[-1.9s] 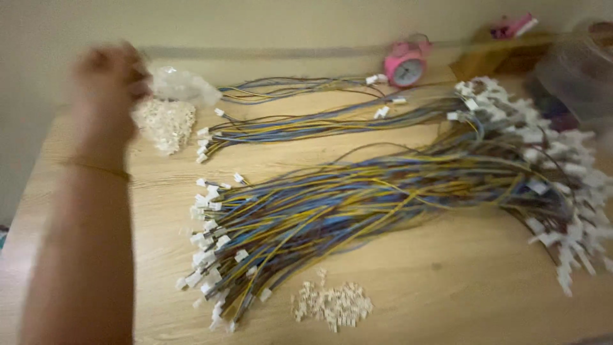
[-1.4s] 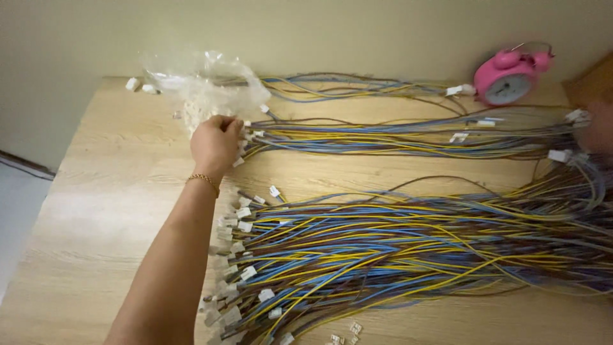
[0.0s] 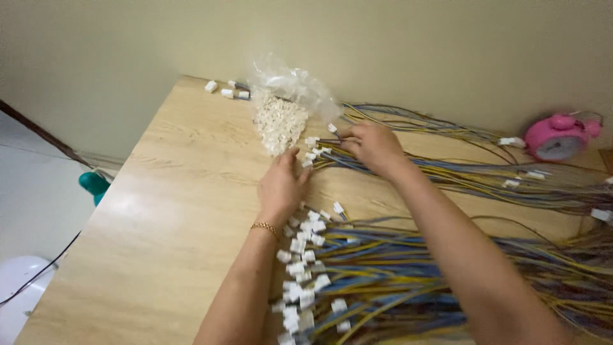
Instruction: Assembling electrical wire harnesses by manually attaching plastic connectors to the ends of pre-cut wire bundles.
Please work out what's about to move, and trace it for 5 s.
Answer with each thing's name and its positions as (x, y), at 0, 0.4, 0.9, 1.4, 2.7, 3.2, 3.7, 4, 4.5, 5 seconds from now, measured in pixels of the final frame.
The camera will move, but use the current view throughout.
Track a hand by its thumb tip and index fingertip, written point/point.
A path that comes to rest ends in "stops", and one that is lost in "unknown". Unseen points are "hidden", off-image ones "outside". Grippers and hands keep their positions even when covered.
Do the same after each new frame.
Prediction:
small bundle of wire harnesses: (460, 179) (427, 158) (425, 158) stops
right hand: (343, 145)/(344, 137) (345, 133)/(346, 129) (352, 140)/(354, 136) (339, 135)/(346, 133) (335, 148)/(339, 121) (343, 132)/(347, 117) (334, 153)/(336, 138) (338, 145)/(339, 139) (333, 156)/(338, 149) (333, 139)/(331, 139)

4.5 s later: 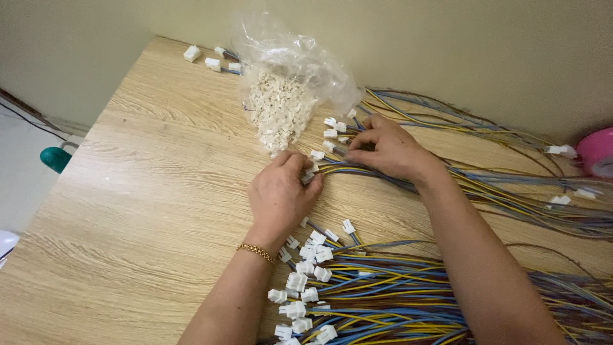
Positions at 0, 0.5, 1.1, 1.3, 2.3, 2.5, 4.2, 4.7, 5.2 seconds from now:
small bundle of wire harnesses: (474, 187) (470, 186) (470, 185) (471, 184) (532, 235) stops
left hand: (319, 175)/(309, 167) (320, 176)/(308, 167) (321, 176)/(308, 157) (320, 177)/(307, 159) (316, 191)/(314, 186) (327, 279)/(323, 258) unknown
right hand: (349, 163)/(354, 153) (351, 143)/(347, 141) (348, 149)/(345, 147) (337, 164)/(342, 151) (483, 244)/(476, 214) outside outside outside outside

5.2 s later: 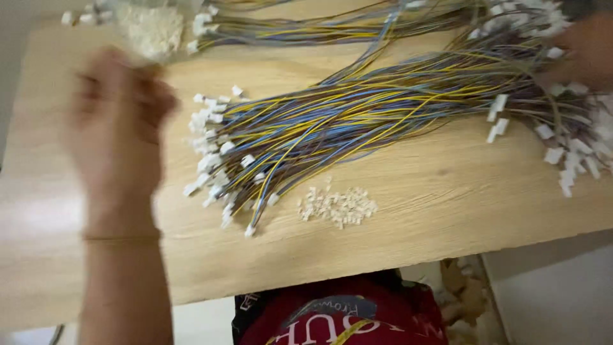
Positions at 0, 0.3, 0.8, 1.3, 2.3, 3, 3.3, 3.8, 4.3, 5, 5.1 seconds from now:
blue, yellow and brown wire harness: (383, 81) (369, 140) (365, 141) (375, 137) (389, 141) (391, 145) (389, 142) stops
small white plastic clip: hidden hidden hidden (325, 162) (299, 167) (290, 157) (284, 162) (280, 164) (261, 170) (260, 189) (262, 182)
left hand: (112, 61)/(122, 59) (200, 125)/(203, 117) (209, 135)/(212, 124) (225, 139)/(227, 130) (237, 154)/(240, 141) (250, 163)/(255, 151) (247, 162)/(254, 146) (247, 164)/(254, 152) (241, 166)/(251, 153) (226, 155)/(237, 152) (227, 153)/(239, 151)
right hand: (552, 68)/(559, 36) (334, 191)/(331, 184) (318, 186)/(314, 177) (327, 169)/(326, 165) (308, 170)/(297, 159) (301, 155)/(283, 146) (289, 169)/(280, 151) (283, 174)/(278, 160) (264, 179)/(261, 160) (262, 198)/(260, 179) (264, 189)/(261, 173)

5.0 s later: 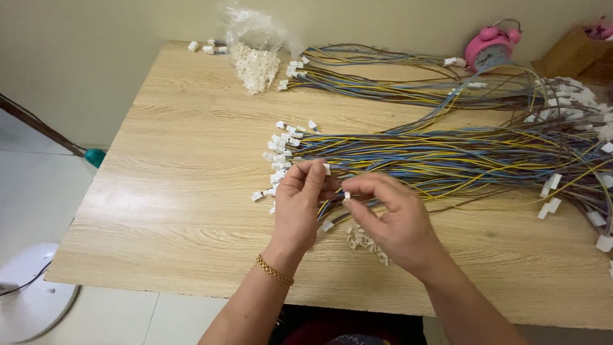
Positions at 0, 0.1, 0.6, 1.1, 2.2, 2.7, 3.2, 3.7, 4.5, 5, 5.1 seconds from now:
small white plastic clip: (347, 196) (344, 193) (345, 178) (349, 178) (351, 181) (350, 183) (348, 181) (349, 183) (354, 188) stops
left hand: (318, 167)/(325, 167) (320, 166)/(326, 167) (322, 171)/(331, 169) (325, 173)/(335, 167) (334, 178)/(339, 173) (337, 181)/(342, 175) (336, 177)/(341, 172) (333, 178)/(340, 174) (344, 186)/(347, 181) stops
right hand: (348, 203)/(348, 188) (345, 199)/(344, 186) (349, 184)/(345, 178) (357, 181)/(349, 178) (357, 185)/(350, 173) (358, 183)/(351, 175) (357, 184)/(351, 175) (354, 186)/(348, 179) (357, 190)/(352, 180) stops

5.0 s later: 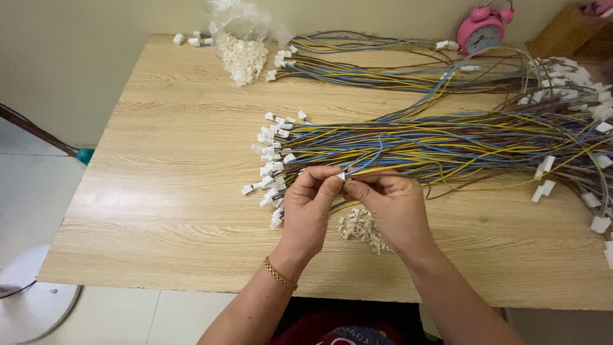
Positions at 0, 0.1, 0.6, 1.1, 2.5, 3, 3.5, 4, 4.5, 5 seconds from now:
blue, yellow and brown wire harness: (458, 163) (457, 163) (455, 162) (455, 161) (453, 160) (457, 159) (453, 157) (438, 167) (438, 169) (443, 172)
left hand: (336, 180)/(338, 174) (336, 180)/(338, 174) (331, 170)/(339, 168) (330, 169)/(336, 165) (336, 174)/(340, 168) (338, 172)/(343, 167) (343, 172)/(347, 167) (323, 156)/(325, 152) (325, 162)/(326, 157) (319, 156)/(327, 158)
right hand: (350, 184)/(347, 174) (351, 182)/(346, 173) (356, 178)/(350, 175) (360, 177)/(350, 170) (353, 178)/(348, 170) (356, 181)/(351, 172) (357, 174)/(350, 169) (352, 212)/(352, 205) (340, 215)/(344, 210) (360, 190)/(361, 186)

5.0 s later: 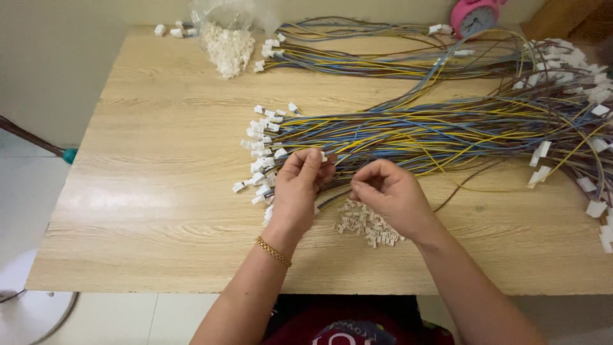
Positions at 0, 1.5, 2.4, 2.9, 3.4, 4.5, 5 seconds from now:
blue, yellow and brown wire harness: (441, 165) (470, 158) (466, 157) (467, 155) (472, 150) (449, 76) (403, 76)
small white plastic clip: (352, 182) (361, 160) (358, 164) (360, 166) (363, 163) hidden hidden
left hand: (314, 151)/(321, 154) (353, 155)/(358, 151) (342, 158)/(349, 153) (351, 164)/(355, 159) (349, 159)/(355, 153) (318, 56)/(319, 48) (241, 97)/(239, 91)
right hand: (356, 185)/(357, 181) (370, 160)/(362, 159) (364, 167)/(359, 165) (367, 169)/(362, 164) (372, 164)/(366, 158) (352, 57)/(347, 45) (283, 69)/(299, 41)

